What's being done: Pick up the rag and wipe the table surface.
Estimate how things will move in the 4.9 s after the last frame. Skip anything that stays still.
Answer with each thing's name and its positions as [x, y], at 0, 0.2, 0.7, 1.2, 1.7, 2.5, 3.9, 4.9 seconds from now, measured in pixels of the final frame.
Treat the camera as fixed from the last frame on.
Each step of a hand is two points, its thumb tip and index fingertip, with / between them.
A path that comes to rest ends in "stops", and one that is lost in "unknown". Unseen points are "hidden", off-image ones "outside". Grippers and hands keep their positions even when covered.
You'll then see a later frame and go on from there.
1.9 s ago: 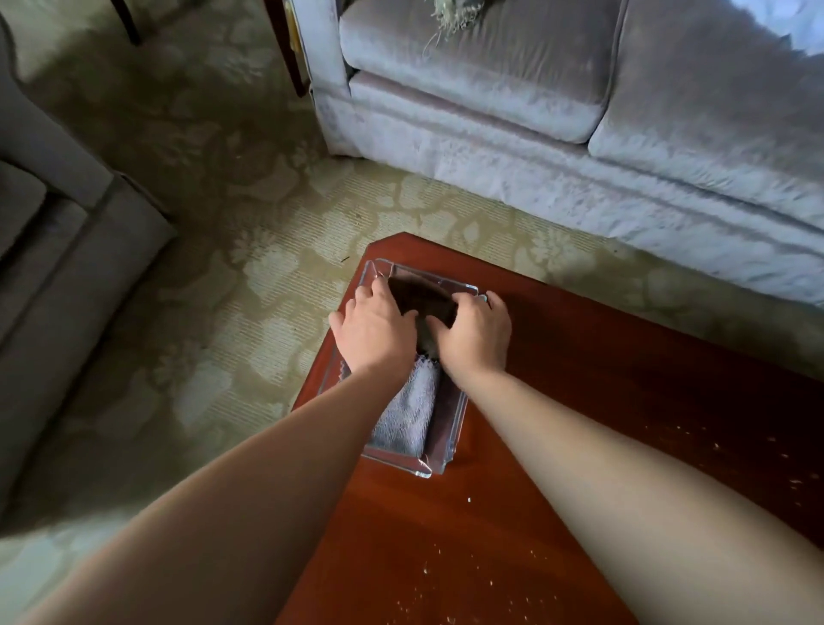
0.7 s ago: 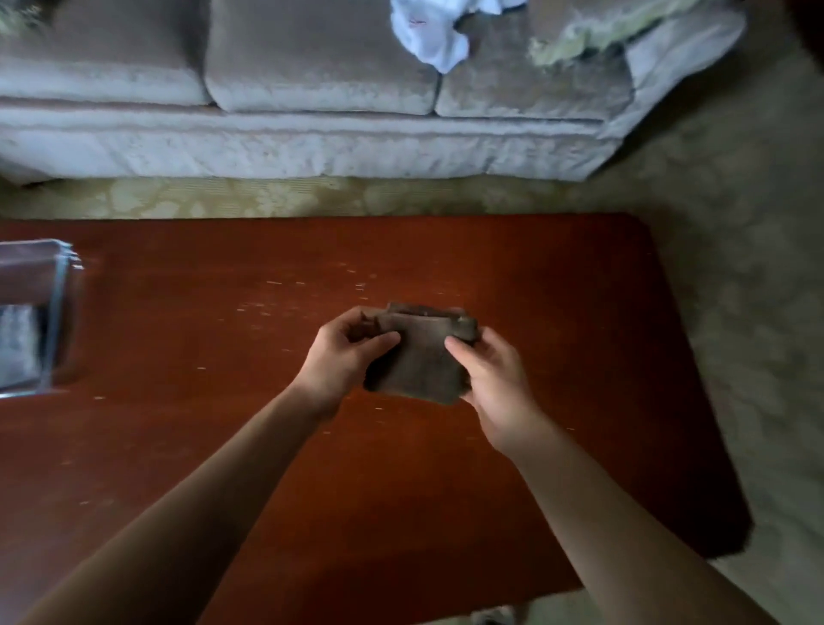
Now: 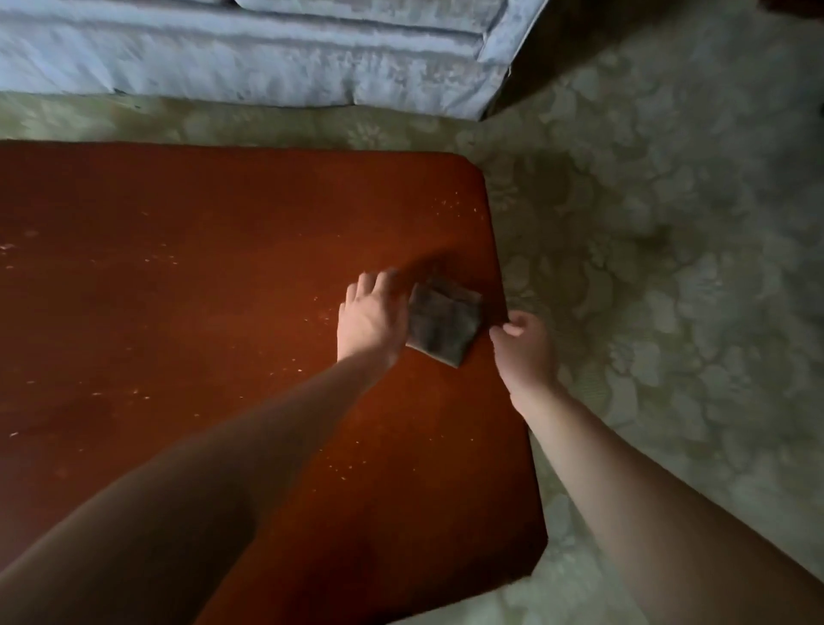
brown rag: [444, 322] [445, 317] [460, 229] [448, 247] [443, 277] [448, 520] [440, 424] [332, 250]
left hand: [402, 289]/[393, 265] [411, 279]/[402, 260] [420, 238]/[386, 224] [407, 238]/[377, 218] [373, 487]/[325, 518] outside outside [317, 529]/[281, 584]
right hand: [492, 324]/[497, 312] [457, 309]/[461, 283] [455, 246]/[442, 209] [443, 268]/[423, 230] [441, 291]/[416, 256] [473, 549]/[421, 525] [425, 443]/[417, 389] [335, 282]/[306, 239]

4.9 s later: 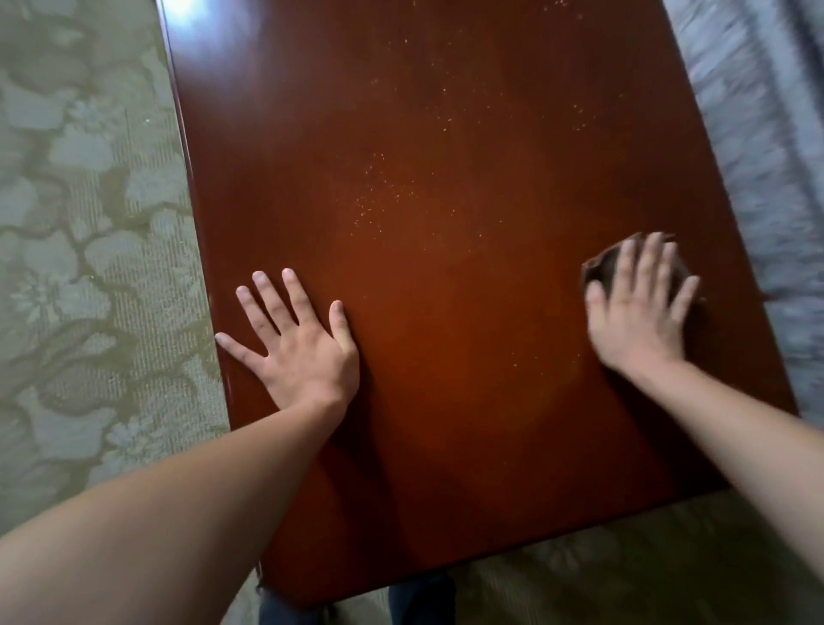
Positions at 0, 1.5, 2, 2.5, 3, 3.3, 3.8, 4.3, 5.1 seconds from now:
brown rag: [633, 277] [750, 286] [690, 233] [767, 360] [443, 502] [401, 505] [490, 433] [371, 397] [568, 204]
left hand: [329, 303]/[278, 275] [566, 321]/[536, 272] [560, 318]/[532, 272] [560, 317]/[533, 270] [567, 315]/[540, 276] [462, 322]/[452, 290] [318, 331]/[315, 308] [242, 280]/[194, 268] [238, 161]/[182, 168]
right hand: [593, 287]/[630, 251] [732, 279]/[760, 263] [654, 248]/[677, 203] [741, 382]/[765, 338] [415, 571]/[409, 505] [392, 553]/[376, 493] [450, 472]/[468, 411] [334, 444]/[353, 376] [530, 234]/[558, 194]

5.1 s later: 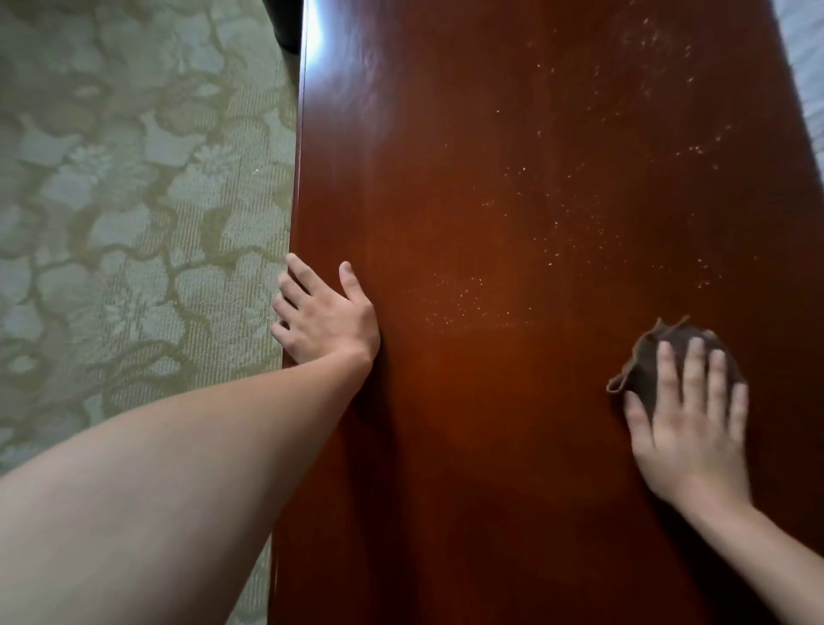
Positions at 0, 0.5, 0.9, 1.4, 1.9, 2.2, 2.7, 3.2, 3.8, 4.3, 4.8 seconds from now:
brown rag: [678, 371] [457, 298] [430, 321] [389, 325] [477, 336] [609, 350] [553, 330] outside [821, 293] [729, 240] [736, 259]
left hand: [340, 265]/[286, 260] [316, 258]/[289, 256] [268, 268]/[285, 273] [245, 272]/[313, 283] [321, 280]/[281, 282] [342, 286]/[281, 277] [441, 324]/[428, 271] [615, 318]/[598, 270] [611, 320]/[584, 276] [606, 322]/[582, 301] [531, 301]/[506, 274]
right hand: [629, 396]/[666, 352] [413, 331]/[441, 275] [393, 361]/[415, 300] [340, 360]/[377, 305] [434, 367]/[468, 311] [561, 362]/[617, 324] [511, 369]/[527, 310] [778, 430]/outside [776, 299]/outside [697, 258]/[693, 212] [691, 280]/[718, 236]

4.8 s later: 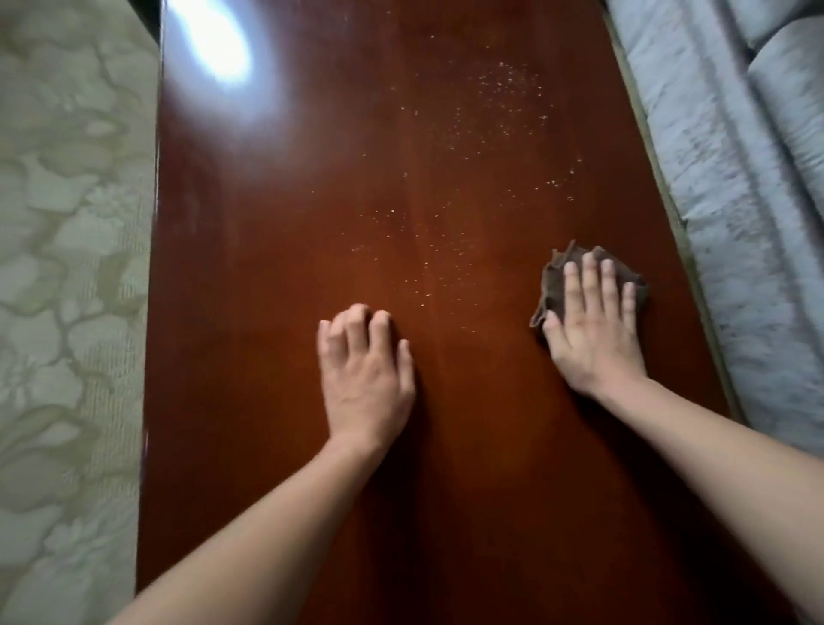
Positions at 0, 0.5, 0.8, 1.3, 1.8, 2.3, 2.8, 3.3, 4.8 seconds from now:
brown rag: [590, 287] [349, 277] [516, 298] [216, 272] [198, 312] [183, 256] [235, 172] [358, 202] [694, 301]
left hand: [404, 345]/[382, 318] [218, 329]/[190, 301] [182, 319]/[142, 313] [83, 329]/[173, 321] [80, 343]/[171, 327] [75, 332]/[178, 327] [180, 333]/[136, 325] [193, 333]/[139, 321] [436, 253]/[407, 215]
right hand: [551, 311]/[577, 264] [317, 307]/[332, 250] [480, 319]/[518, 278] [172, 310]/[204, 255] [164, 352]/[181, 297] [150, 311]/[164, 246] [197, 195]/[216, 150] [327, 224]/[347, 179] [674, 299]/[707, 278]

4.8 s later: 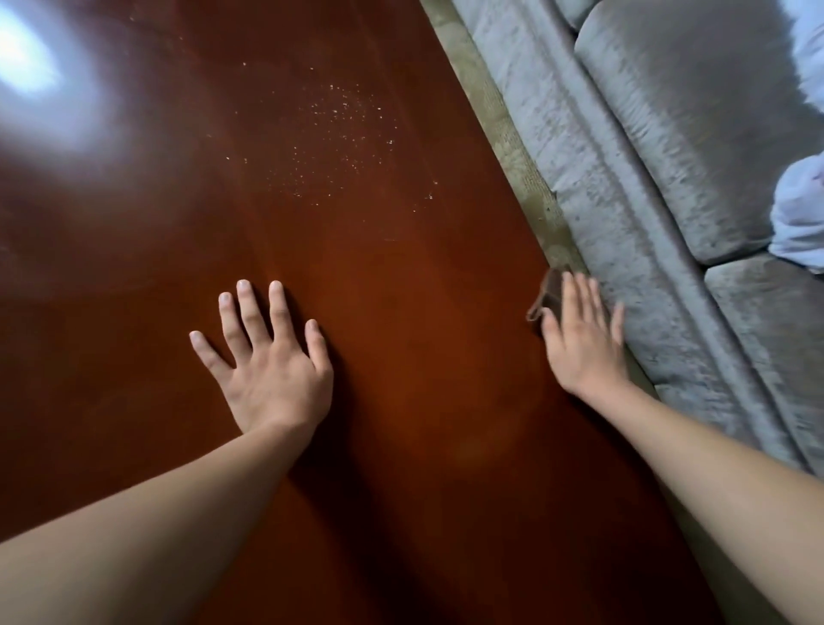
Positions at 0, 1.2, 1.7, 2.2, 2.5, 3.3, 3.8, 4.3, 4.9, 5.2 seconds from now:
brown rag: [566, 303] [646, 515] outside [687, 604] [667, 555] [577, 324] [476, 367] [342, 316] [50, 411] outside
left hand: [307, 324]/[263, 287] [492, 486]/[491, 434] [494, 487]/[491, 433] [495, 488]/[493, 433] [494, 488]/[492, 431] [488, 482]/[470, 425] [377, 425]/[361, 392] [20, 385]/outside outside outside
right hand: [549, 308]/[574, 276] [609, 540]/[630, 486] outside [657, 590]/[702, 572] [652, 538]/[686, 533] [559, 315]/[575, 285] [454, 396]/[468, 339] [302, 336]/[347, 288] [14, 454]/[46, 371] outside

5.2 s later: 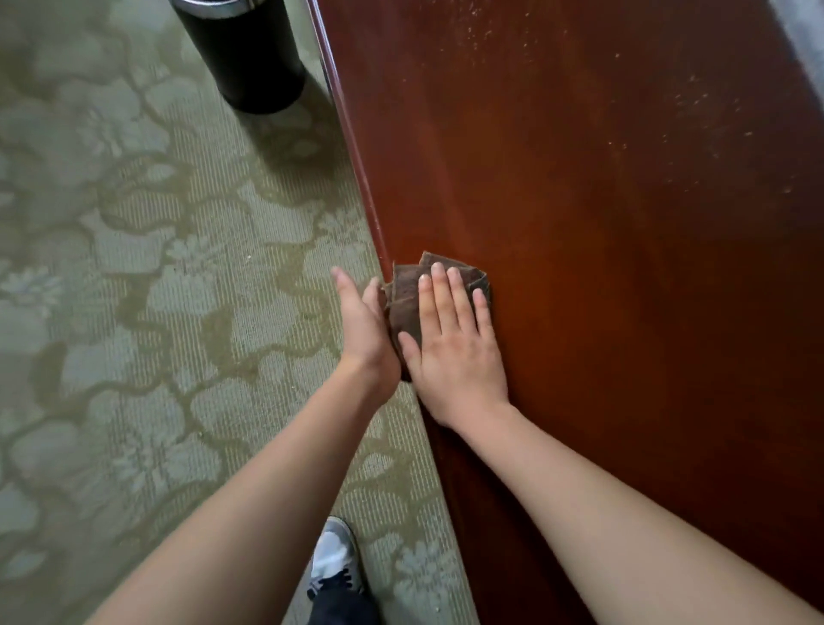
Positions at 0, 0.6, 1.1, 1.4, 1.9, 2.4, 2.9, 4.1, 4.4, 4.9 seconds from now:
brown rag: [435, 309] [409, 213] [402, 242] [379, 160] [452, 304] [502, 160] [668, 175] [808, 191] [748, 233] [817, 166]
left hand: [340, 262]/[381, 274] [319, 234]/[384, 261] [297, 119]/[345, 171] [308, 131]/[345, 175] [357, 114]/[343, 156] [437, 145]/[386, 111] [516, 216]/[511, 164] [644, 205]/[650, 183] stops
right hand: [406, 332]/[433, 278] [375, 240]/[405, 184] [373, 279]/[392, 218] [356, 176]/[376, 124] [431, 336]/[454, 282] [483, 183]/[501, 139] [643, 179]/[679, 159] [775, 187]/[806, 179] [726, 254]/[742, 214] [789, 160]/outside

